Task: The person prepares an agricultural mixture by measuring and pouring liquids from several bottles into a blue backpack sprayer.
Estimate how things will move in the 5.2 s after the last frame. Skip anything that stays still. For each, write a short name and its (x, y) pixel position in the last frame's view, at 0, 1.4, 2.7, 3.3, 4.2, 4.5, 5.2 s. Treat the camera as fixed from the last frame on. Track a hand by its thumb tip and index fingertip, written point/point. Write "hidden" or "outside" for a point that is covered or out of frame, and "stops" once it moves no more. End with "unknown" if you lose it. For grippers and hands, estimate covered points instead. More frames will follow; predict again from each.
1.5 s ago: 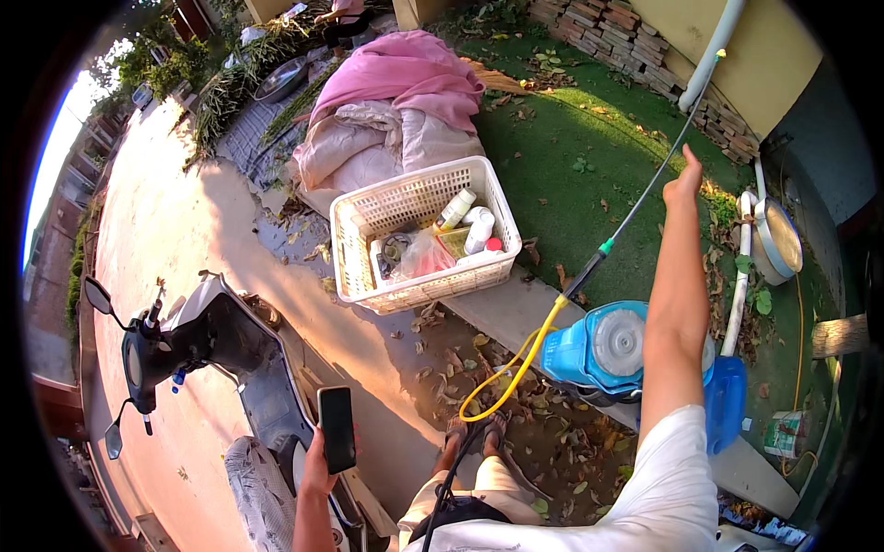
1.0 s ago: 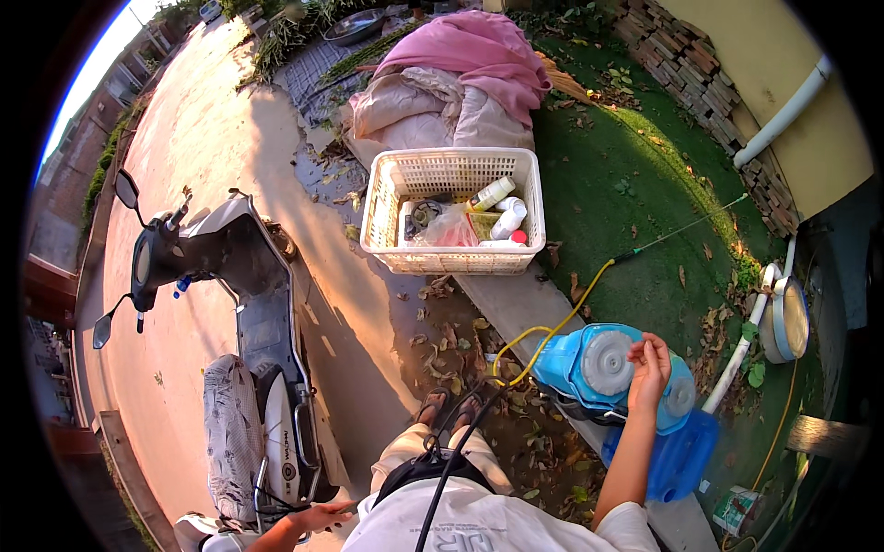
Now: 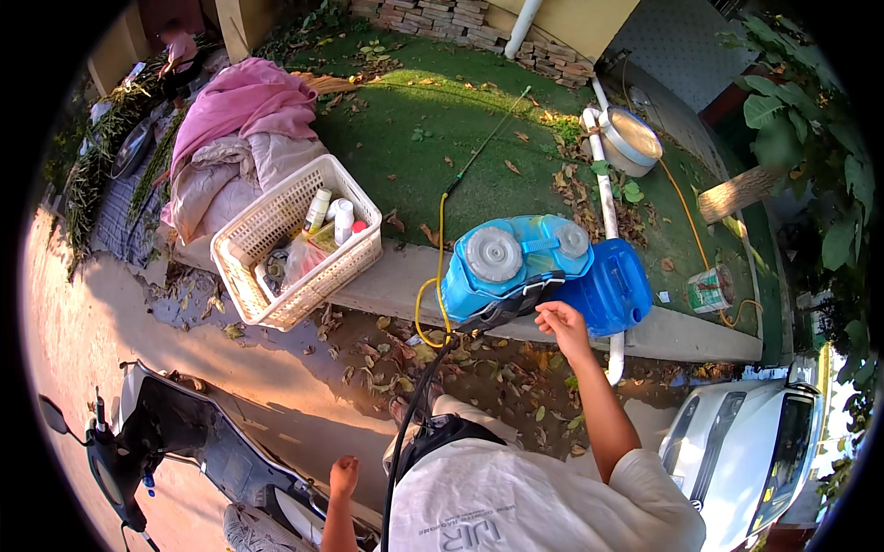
large round grey tank lid: (493, 255) (493, 255) (481, 217) (481, 231) (586, 241) (475, 210) (402, 244)
left hand: (354, 458)/(354, 460) (440, 245)/(441, 230) (453, 229)/(461, 234) (443, 227)/(453, 237) (436, 227)/(451, 242) (399, 235)/(401, 232) (308, 271)/(303, 263)
right hand: (543, 311)/(537, 309) (524, 274)/(536, 270) (462, 200)/(459, 188) (473, 253)/(474, 199) (620, 236)/(598, 224) (505, 195)/(496, 184) (419, 298)/(420, 303)

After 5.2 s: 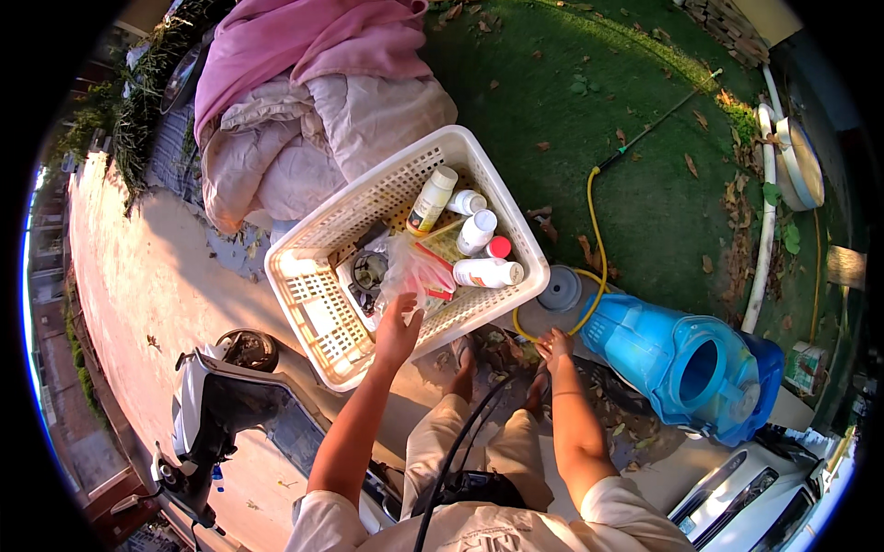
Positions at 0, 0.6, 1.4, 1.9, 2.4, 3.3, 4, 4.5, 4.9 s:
round black mesh filter basket: (370, 270) (370, 270) (370, 270) (369, 270) (364, 271) (434, 235) (702, 376) (693, 367) (696, 367)
left hand: (419, 311)/(412, 295) (480, 252)/(460, 229) (471, 258)/(452, 242) (383, 282)/(377, 275) (345, 270)/(341, 265) (370, 287)/(368, 273) (667, 350)/(656, 353) (660, 347)/(639, 350) (660, 356)/(653, 343)
right hand: (553, 327)/(552, 327) (544, 367)/(541, 366) (541, 368)/(540, 366) (542, 388)/(539, 381) (551, 367)/(550, 358) (467, 260)/(449, 227) (702, 390)/(714, 363) (692, 375)/(716, 371) (690, 377)/(715, 373)

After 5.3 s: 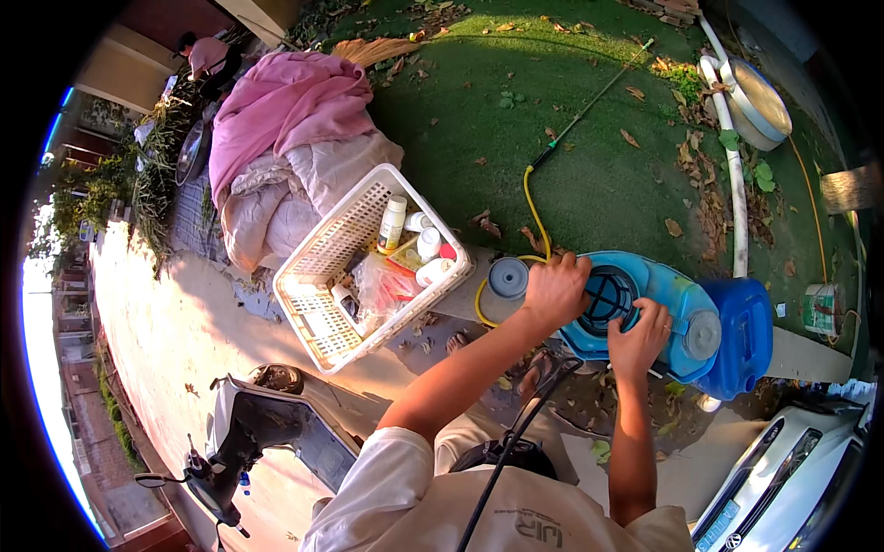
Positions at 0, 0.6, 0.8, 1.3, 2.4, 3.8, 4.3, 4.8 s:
white bottle with dark label: (347, 302) (347, 302) (350, 301) (339, 298) (550, 329) (529, 326) (540, 305) (538, 308)
white bottle cap: hidden (340, 321) (336, 313) (328, 294) (572, 348) (671, 302) stops
left hand: (575, 290)/(573, 274) (425, 286)/(418, 292) (359, 307)/(344, 312) (354, 296)/(326, 287) (560, 355)/(566, 300) (543, 348)/(537, 307) (548, 330)/(541, 282) (551, 335)/(543, 289)
right hand: (624, 320)/(637, 307) (648, 310)/(657, 307) (629, 321)/(635, 316) (564, 322)/(567, 315) (569, 358)/(571, 312) (649, 316)/(670, 300) (647, 342)/(668, 310) (649, 338)/(649, 334)

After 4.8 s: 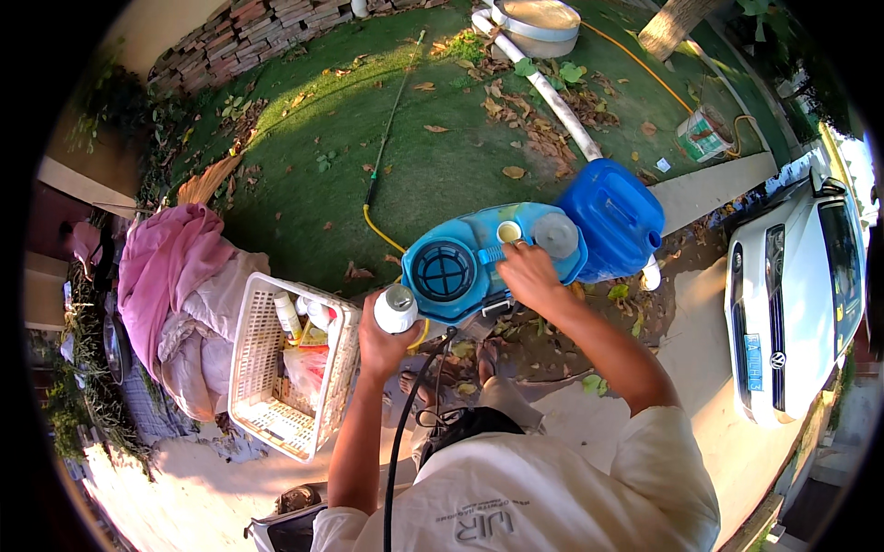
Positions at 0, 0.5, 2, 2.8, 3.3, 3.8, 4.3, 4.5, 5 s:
white bottle with dark label: (395, 310) (394, 310) (319, 256) (310, 255) (310, 262) (300, 266) stops
small clear measuring cup: hidden (503, 267) (409, 260) (412, 268) (419, 275) (413, 278) stops
left hand: (420, 324)/(390, 294) (421, 325)/(388, 294) (318, 276)/(301, 205) (321, 270)/(300, 193) (322, 271)/(304, 197) (304, 271)/(290, 200) (297, 272)/(289, 197) (298, 273)/(290, 200) (317, 270)/(296, 202)
right hand: (514, 273)/(512, 270) (507, 276)/(492, 260) (405, 296)/(426, 248) (406, 303)/(435, 239) (406, 309)/(441, 240) (402, 311)/(431, 243) stops

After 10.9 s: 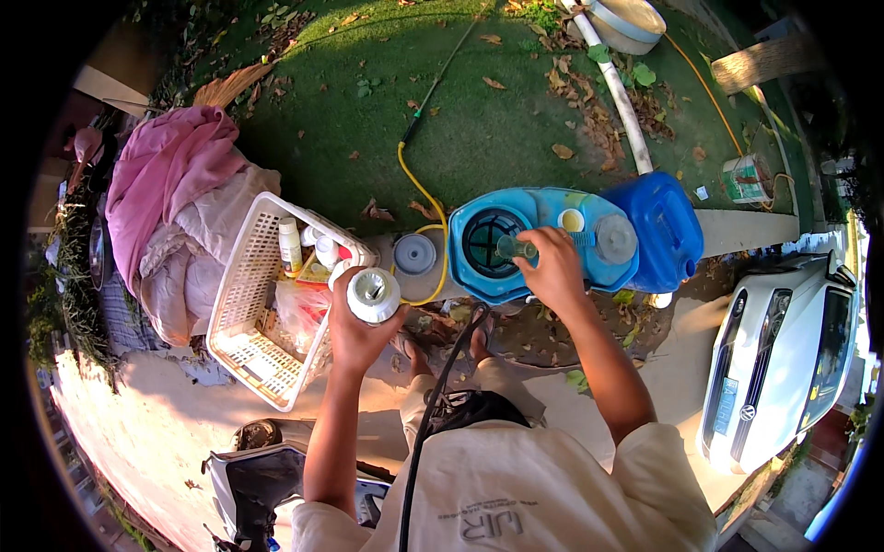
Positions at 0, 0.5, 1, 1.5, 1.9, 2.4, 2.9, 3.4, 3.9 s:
white bottle with dark label: (373, 297) (370, 302) (382, 297) (389, 294) (400, 327) (393, 337) (392, 335) (383, 309) hidden
white bottle cap: (572, 221) (572, 221) (498, 243) (383, 282) (397, 322) (420, 322) (406, 323) (389, 298) hidden
left hand: (403, 308)/(364, 270) (398, 313)/(360, 277) (408, 310)/(368, 275) (408, 316)/(376, 275) (416, 339)/(393, 303) (417, 342)/(396, 314) (415, 336)/(399, 315) (396, 340)/(379, 323) (327, 310)/(323, 307)
right hand: (519, 260)/(523, 238) (528, 238)/(534, 218) (568, 213)/(573, 196) (401, 300)/(384, 258) (411, 331)/(382, 312) (397, 319)/(394, 294) (398, 328)/(397, 309) (385, 304)/(387, 286) (384, 310)/(385, 282)

